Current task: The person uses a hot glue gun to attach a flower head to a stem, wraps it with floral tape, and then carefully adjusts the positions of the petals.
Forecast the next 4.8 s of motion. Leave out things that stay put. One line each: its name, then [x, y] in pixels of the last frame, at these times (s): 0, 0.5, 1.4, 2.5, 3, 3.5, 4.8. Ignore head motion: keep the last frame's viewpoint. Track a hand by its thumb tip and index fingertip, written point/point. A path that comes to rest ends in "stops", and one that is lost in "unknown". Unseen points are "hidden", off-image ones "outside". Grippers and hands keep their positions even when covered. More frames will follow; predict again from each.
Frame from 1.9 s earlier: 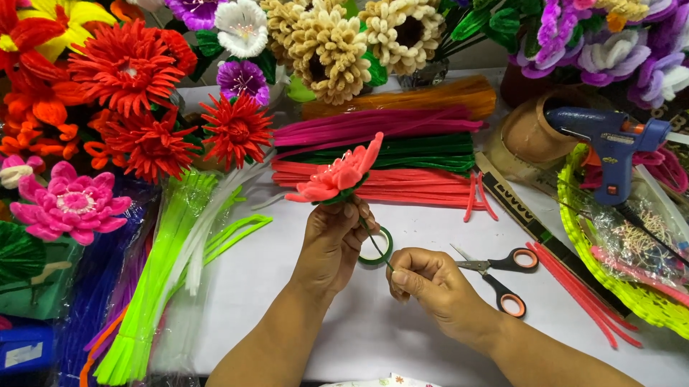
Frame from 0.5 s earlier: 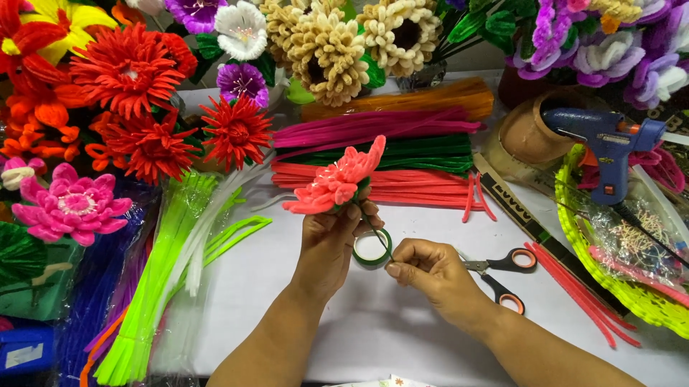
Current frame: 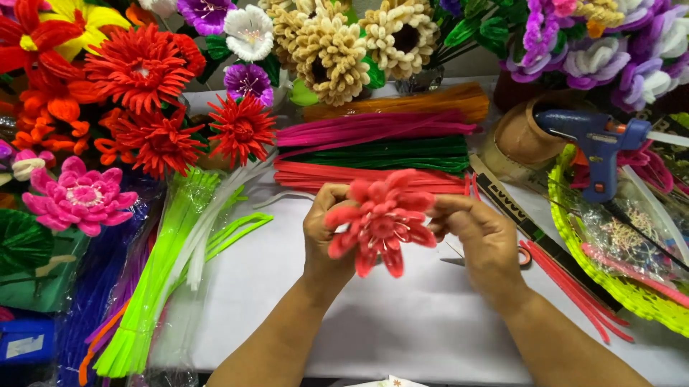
coral pipe-cleaner flower with green stem: [381, 224] [412, 217] [412, 249] [412, 242] [417, 247] [411, 249] [349, 210]
left hand: [380, 222]/[373, 214] [408, 219]/[400, 211] [421, 255]/[409, 226] [423, 252]/[415, 229] [426, 259]/[418, 234] [422, 260]/[415, 234] [362, 211]/[352, 182]
right hand: [453, 217]/[432, 198] [437, 219]/[442, 193] [444, 244]/[448, 238] [434, 237]/[445, 242] [437, 237]/[443, 237] [433, 239]/[441, 244] [466, 277]/[467, 255]

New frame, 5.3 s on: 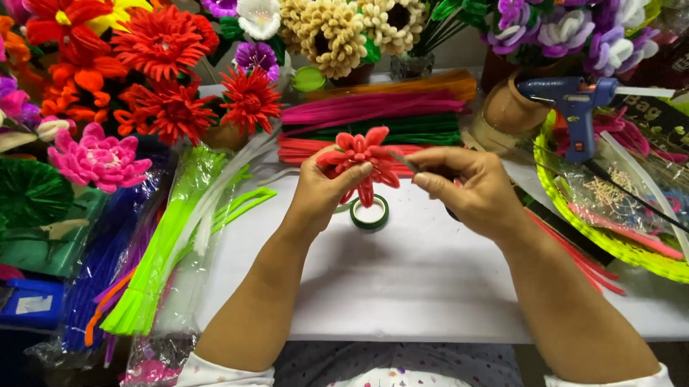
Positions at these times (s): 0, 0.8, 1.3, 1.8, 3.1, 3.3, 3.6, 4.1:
coral pipe-cleaner flower with green stem: [361, 161] [402, 196] [400, 196] [403, 196] [401, 196] [402, 197] [399, 195] [397, 184]
scissors with black and orange handles: [428, 178] [455, 193] [454, 201] [454, 200] [453, 199] [453, 199] [450, 198] [464, 187]
left hand: [379, 165]/[368, 148] [404, 210]/[396, 190] [404, 206]/[394, 190] [411, 204]/[403, 188] [414, 204]/[405, 187] [416, 206]/[408, 188] [413, 205]/[404, 189] [404, 184]/[393, 168]
right hand: [417, 180]/[411, 158] [437, 192]/[428, 167] [439, 200]/[419, 167] [437, 200]/[420, 172] [434, 195]/[421, 176] [431, 195]/[419, 180] [430, 193]/[419, 177] [452, 187]/[451, 145]

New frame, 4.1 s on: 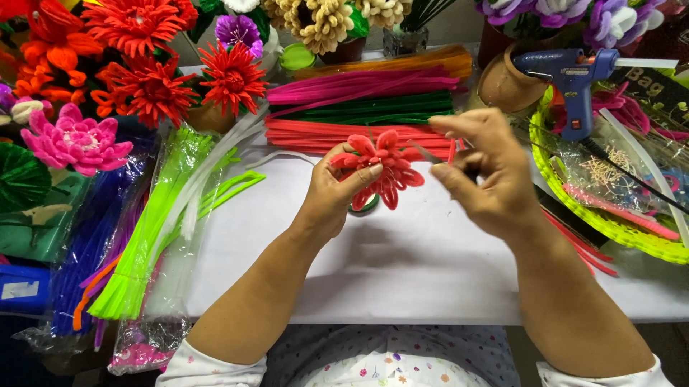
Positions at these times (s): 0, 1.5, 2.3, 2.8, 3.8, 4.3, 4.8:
coral pipe-cleaner flower with green stem: [380, 166] [395, 194] [387, 182] [382, 180] [380, 181] [381, 158] [382, 169]
scissors with black and orange handles: [447, 167] [435, 191] [433, 186] [432, 182] stops
left hand: [386, 165]/[376, 149] [399, 202]/[398, 181] [395, 188]/[387, 185] [391, 184]/[386, 187] [388, 181]/[386, 185] [383, 169]/[379, 152] [392, 187]/[384, 165]
right hand: [435, 167]/[434, 122] [415, 191]/[403, 180] [415, 188]/[401, 166] [409, 185]/[394, 161] [409, 179]/[395, 161] [412, 166]/[403, 143] [411, 173]/[400, 147]

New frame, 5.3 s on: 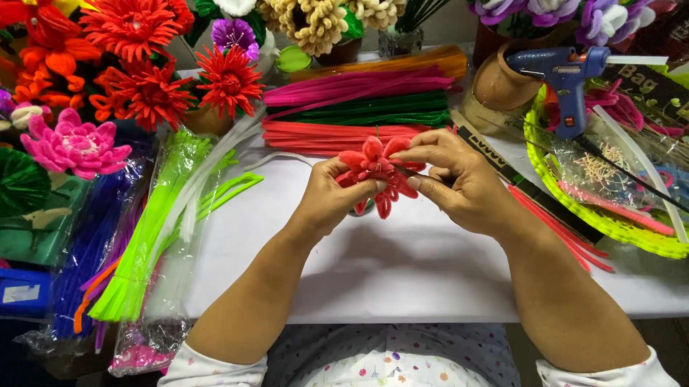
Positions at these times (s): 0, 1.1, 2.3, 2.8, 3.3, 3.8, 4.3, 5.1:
coral pipe-cleaner flower with green stem: [380, 172] [378, 162] [378, 170] [377, 169] [379, 154] [371, 164] [378, 177] [381, 153]
scissors with black and orange handles: [433, 178] [429, 172] [430, 178] [429, 176] [433, 169] [428, 176] [428, 180] [438, 165]
left hand: [385, 189]/[380, 167] [384, 180]/[378, 154] [384, 177]/[374, 159] [388, 178]/[375, 157] [356, 163]/[361, 131] [385, 177]/[367, 147] [390, 197]/[381, 163] [343, 153]/[355, 121]
right hand: [410, 179]/[393, 157] [413, 165]/[399, 144] [408, 178]/[392, 152] [407, 177]/[388, 153] [417, 162]/[403, 134] [413, 174]/[399, 136] [405, 179]/[388, 152] [415, 159]/[405, 134]

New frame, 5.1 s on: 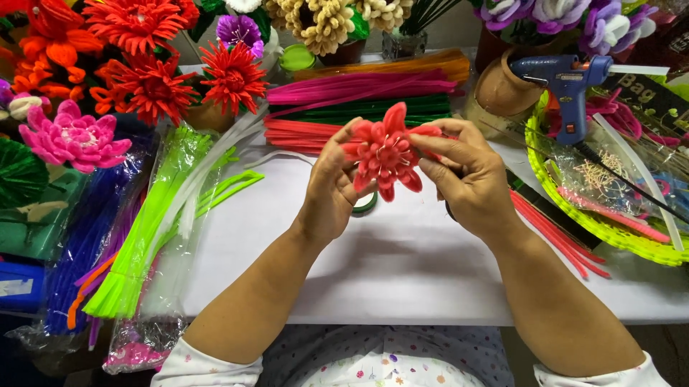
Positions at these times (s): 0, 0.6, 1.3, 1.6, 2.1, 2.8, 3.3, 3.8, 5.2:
coral pipe-cleaner flower with green stem: [386, 154] [381, 169] [385, 171] [386, 171] [384, 176] [389, 181] [386, 179] [385, 179] [354, 149]
scissors with black and orange handles: [444, 167] [440, 179] [439, 177] [441, 175] [441, 178] [433, 180] [434, 178] [434, 179] [409, 198]
left hand: [349, 153]/[361, 121] [389, 178]/[374, 142] [393, 182]/[381, 139] [394, 180]/[380, 139] [393, 181]/[382, 158] [399, 188]/[393, 162] [394, 189]/[388, 168] [395, 183]/[389, 163] [343, 142]/[348, 133]
right hand: [421, 161]/[411, 136] [422, 179]/[409, 141] [418, 175]/[403, 150] [416, 174]/[404, 153] [424, 177]/[410, 143] [415, 180]/[402, 154] [411, 176]/[399, 154] [410, 176]/[398, 160] [395, 195]/[392, 184]

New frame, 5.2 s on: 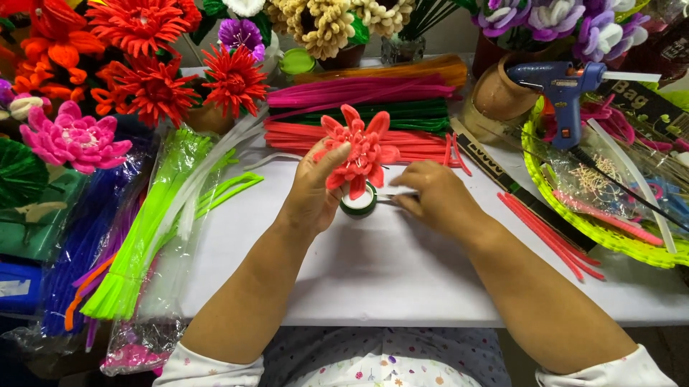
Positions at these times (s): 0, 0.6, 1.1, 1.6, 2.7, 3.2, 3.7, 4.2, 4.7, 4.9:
coral pipe-cleaner flower with green stem: [356, 151] [375, 175] [375, 172] [367, 165] [373, 167] [370, 165] [369, 165] [366, 159] [374, 162] [375, 162]
left hand: [345, 144]/[351, 135] [381, 175]/[381, 157] [380, 175]/[374, 154] [372, 165]/[367, 148] [381, 167]/[371, 150] [376, 167]/[369, 153] [373, 167]/[366, 145] [373, 164]/[363, 139] [378, 171]/[365, 147] [377, 170]/[366, 147]
right hand: [396, 197]/[393, 186] [399, 213]/[389, 200] [399, 207]/[395, 206] [388, 222]/[381, 204] [385, 202]/[383, 203] [388, 203]/[381, 198] [389, 204]/[381, 199] [376, 212]/[369, 202] [382, 205]/[380, 208] [384, 203]/[382, 207]

